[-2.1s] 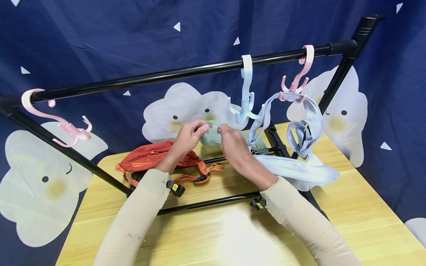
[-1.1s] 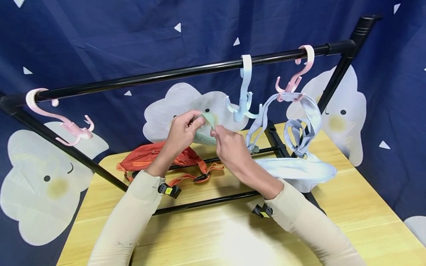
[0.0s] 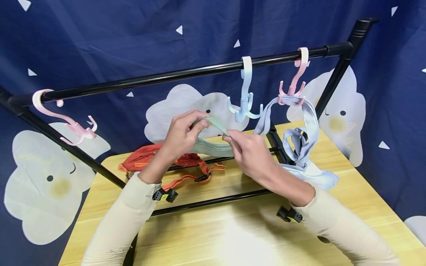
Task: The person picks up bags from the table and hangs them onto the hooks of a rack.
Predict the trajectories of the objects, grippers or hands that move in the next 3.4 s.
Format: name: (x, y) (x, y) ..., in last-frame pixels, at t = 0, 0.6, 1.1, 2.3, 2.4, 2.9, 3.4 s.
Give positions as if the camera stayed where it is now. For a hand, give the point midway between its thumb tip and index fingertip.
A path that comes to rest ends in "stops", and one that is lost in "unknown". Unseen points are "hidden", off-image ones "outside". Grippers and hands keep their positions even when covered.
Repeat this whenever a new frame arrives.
left hand: (209, 120) (213, 129) (216, 136) (218, 125) (219, 123) (219, 113) (218, 111)
right hand: (224, 141) (237, 138) (253, 135) (265, 110) (267, 107) (269, 95) (267, 94)

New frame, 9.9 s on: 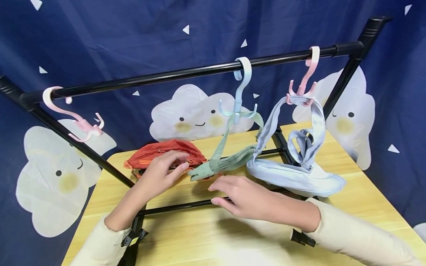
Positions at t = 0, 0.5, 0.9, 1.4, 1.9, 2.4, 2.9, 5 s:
left hand: (188, 161) (178, 166) (175, 171) (172, 177) (172, 181) (172, 183) (171, 185) (163, 184)
right hand: (210, 197) (202, 196) (198, 195) (194, 191) (190, 193) (184, 189) (189, 183) (185, 179)

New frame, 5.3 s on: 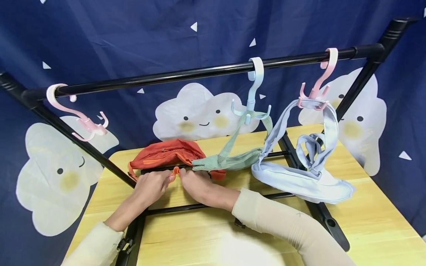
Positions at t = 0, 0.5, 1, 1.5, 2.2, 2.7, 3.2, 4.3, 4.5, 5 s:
orange waist bag: (168, 155) (169, 156) (172, 157) (172, 157) (162, 161) (165, 193) (157, 192) (141, 187) (135, 185) (123, 179)
left hand: (168, 181) (168, 177) (161, 171) (155, 166) (144, 159) (138, 157) (123, 159) (89, 156) (80, 155) (60, 146)
right hand: (185, 176) (179, 172) (177, 167) (171, 163) (165, 152) (160, 146) (150, 144) (132, 146) (128, 144) (119, 137)

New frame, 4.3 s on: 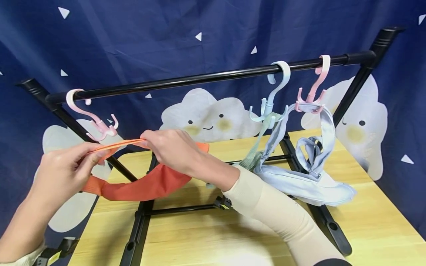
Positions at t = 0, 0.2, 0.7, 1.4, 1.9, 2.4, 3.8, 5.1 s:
orange waist bag: (148, 185) (142, 183) (130, 177) (121, 170) (121, 167) (122, 166) (129, 176) (141, 190)
left hand: (101, 154) (94, 153) (76, 145) (63, 130) (63, 126) (64, 128) (76, 139) (92, 145)
right hand: (140, 146) (136, 144) (128, 137) (117, 124) (118, 120) (117, 119) (129, 129) (137, 135)

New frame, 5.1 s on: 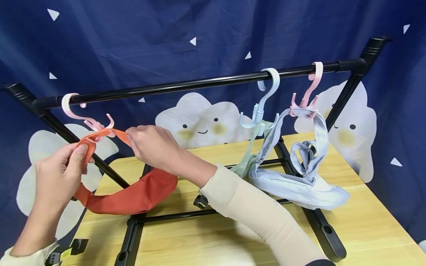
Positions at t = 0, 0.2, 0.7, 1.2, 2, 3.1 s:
left hand: (82, 151) (84, 152) (87, 160) (85, 162) (82, 162) (86, 167)
right hand: (130, 141) (134, 141) (136, 145) (141, 150) (159, 155) (212, 172)

